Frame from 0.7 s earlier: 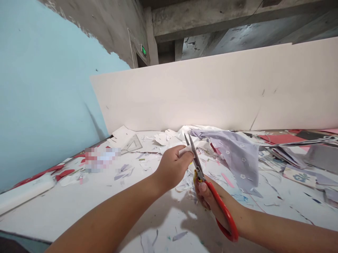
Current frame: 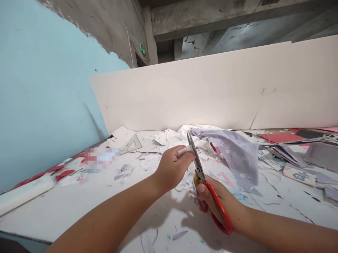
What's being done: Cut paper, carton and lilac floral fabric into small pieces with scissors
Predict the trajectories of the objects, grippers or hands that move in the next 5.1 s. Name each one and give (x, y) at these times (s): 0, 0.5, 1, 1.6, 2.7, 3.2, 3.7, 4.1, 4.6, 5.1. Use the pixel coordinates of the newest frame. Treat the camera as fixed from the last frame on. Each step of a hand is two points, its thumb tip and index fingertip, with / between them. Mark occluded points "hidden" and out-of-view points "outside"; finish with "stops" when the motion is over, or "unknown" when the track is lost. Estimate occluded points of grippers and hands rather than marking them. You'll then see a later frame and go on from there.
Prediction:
red and yellow handled scissors: (203, 180) (205, 179) (213, 172) (219, 166) (225, 169) stops
small white fabric piece: (185, 150) (182, 148) (179, 154) (180, 163) (193, 172) (192, 172) (191, 174) (192, 172) (194, 176) (193, 176)
left hand: (191, 154)/(185, 164) (181, 146)/(187, 157) (182, 160)/(182, 155) (182, 168)/(177, 165) (191, 186)/(190, 170) (193, 175)/(191, 173) (192, 177)/(187, 170) (197, 177)/(191, 176) (195, 182)/(188, 182) (190, 176)/(184, 182)

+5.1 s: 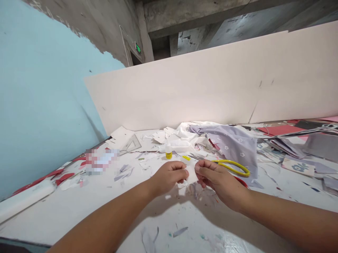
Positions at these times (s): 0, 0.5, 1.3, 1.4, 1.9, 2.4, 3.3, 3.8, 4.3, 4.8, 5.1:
small white fabric piece: (191, 173) (177, 156) (166, 166) (166, 166) (168, 166) (167, 166) (170, 170) (166, 157) (164, 159) (165, 162) (160, 156)
small glue bottle with yellow label: (168, 151) (168, 151) (168, 151) (168, 151) (168, 151) (168, 151) (168, 152) (191, 117) (211, 107) (221, 101) (171, 139)
left hand: (188, 173)/(182, 179) (177, 156)/(173, 163) (161, 167)/(159, 168) (161, 169)/(159, 170) (162, 171)/(158, 170) (162, 171)/(159, 170) (165, 169)/(168, 171) (165, 159)/(169, 157) (164, 158)/(165, 156) (168, 158)/(166, 157) (164, 151)/(159, 152)
right hand: (195, 167)/(197, 173) (181, 153)/(184, 159) (168, 170)/(170, 171) (168, 171)/(170, 171) (173, 165)/(174, 163) (172, 168)/(173, 165) (165, 150)/(169, 142) (194, 110)/(193, 111) (202, 99)/(202, 99) (204, 106)/(204, 97) (166, 154)/(169, 146)

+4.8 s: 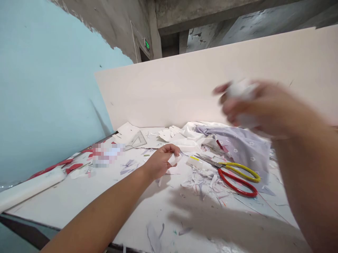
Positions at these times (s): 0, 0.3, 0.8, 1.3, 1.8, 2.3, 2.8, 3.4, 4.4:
small white fabric piece: (174, 160) (169, 154) (172, 142) (174, 141) (174, 147) (172, 146) (175, 139) (177, 144) (172, 143)
small glue bottle with yellow label: (242, 100) (182, 137) (185, 132) (190, 131) (184, 135) (182, 137) (187, 134) stops
left hand: (177, 156)/(175, 155) (173, 149)/(168, 150) (165, 137)/(171, 138) (172, 145)/(168, 141) (171, 144)/(168, 148) (166, 143)/(164, 146) (177, 160)/(176, 148) (178, 153)/(176, 158) (171, 148)/(167, 148)
right hand: (221, 104)/(221, 96) (175, 152)/(178, 144) (177, 142)/(181, 136) (180, 137)/(184, 132) (179, 147)/(181, 141) (179, 150)/(180, 143) (178, 140)/(182, 135) (177, 138)/(181, 135) (177, 141)/(180, 135)

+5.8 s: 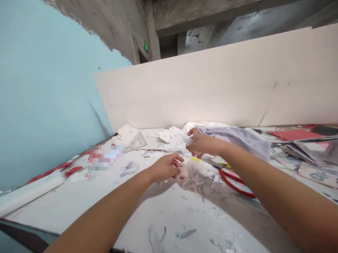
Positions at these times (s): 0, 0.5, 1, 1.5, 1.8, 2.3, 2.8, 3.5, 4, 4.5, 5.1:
small white fabric piece: (182, 169) (180, 169) (175, 167) (173, 168) (176, 169) (178, 170) (174, 166) stops
small glue bottle with yellow label: (189, 141) (191, 128) (183, 139) (180, 145) (185, 145) (177, 158) (176, 156) (175, 151) stops
small pale carton piece: hidden (179, 174) (175, 171) (172, 171) (175, 172) (174, 171) stops
left hand: (179, 172)/(183, 163) (174, 168)/(177, 163) (171, 161)/(173, 160) (158, 173)/(163, 176) (171, 172)/(175, 171) (173, 171)/(174, 178) (163, 175)/(160, 180) (161, 169)/(167, 170) (162, 170)/(170, 171) stops
right hand: (187, 152)/(186, 137) (187, 132)/(192, 126) (179, 135)/(180, 130) (178, 141)/(183, 142) (180, 142)/(185, 141) (175, 161)/(177, 159) unknown

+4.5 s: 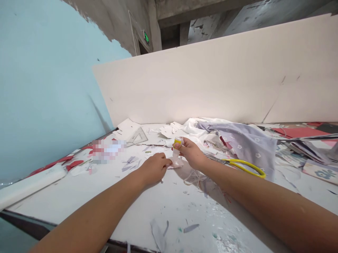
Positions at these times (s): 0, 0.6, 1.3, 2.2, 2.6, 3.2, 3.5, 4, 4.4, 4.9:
small glue bottle with yellow label: (177, 147) (178, 146) (178, 147) (180, 144) (182, 145) (181, 144) (182, 137) (198, 121) (184, 144) (188, 147)
right hand: (174, 143)/(176, 144) (174, 142)/(177, 144) (174, 143)/(177, 145) (176, 142)/(180, 144) (178, 141)/(181, 143) (178, 143)/(180, 143) (176, 141)/(179, 138) (197, 123)/(200, 123) (185, 146)/(188, 141) (185, 150)/(186, 144)

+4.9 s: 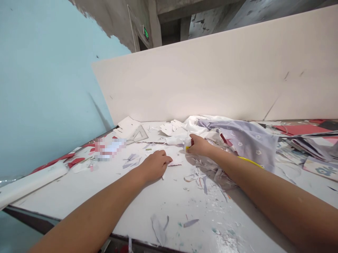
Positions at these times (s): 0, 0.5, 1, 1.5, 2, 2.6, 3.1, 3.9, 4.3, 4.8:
small white fabric piece: (175, 161) (175, 161) (173, 158) (173, 158) (174, 157) (171, 153) (170, 154) (171, 154) (176, 151) hidden
left hand: (166, 161)/(173, 163) (165, 162)/(174, 163) (164, 162)/(174, 163) (164, 162)/(174, 163) (165, 161)/(173, 163) (161, 156)/(169, 156) (165, 151)/(171, 151) (168, 152)/(167, 156) (168, 157)/(167, 161) (174, 155)/(176, 158)
right hand: (185, 148)/(186, 141) (185, 128)/(182, 119) (171, 155)/(171, 152) (174, 158)/(173, 154) (176, 157)/(176, 156) (178, 151)/(177, 153) (173, 151)/(175, 153) (173, 151)/(176, 150) (183, 150)/(184, 150) (182, 157)/(180, 156)

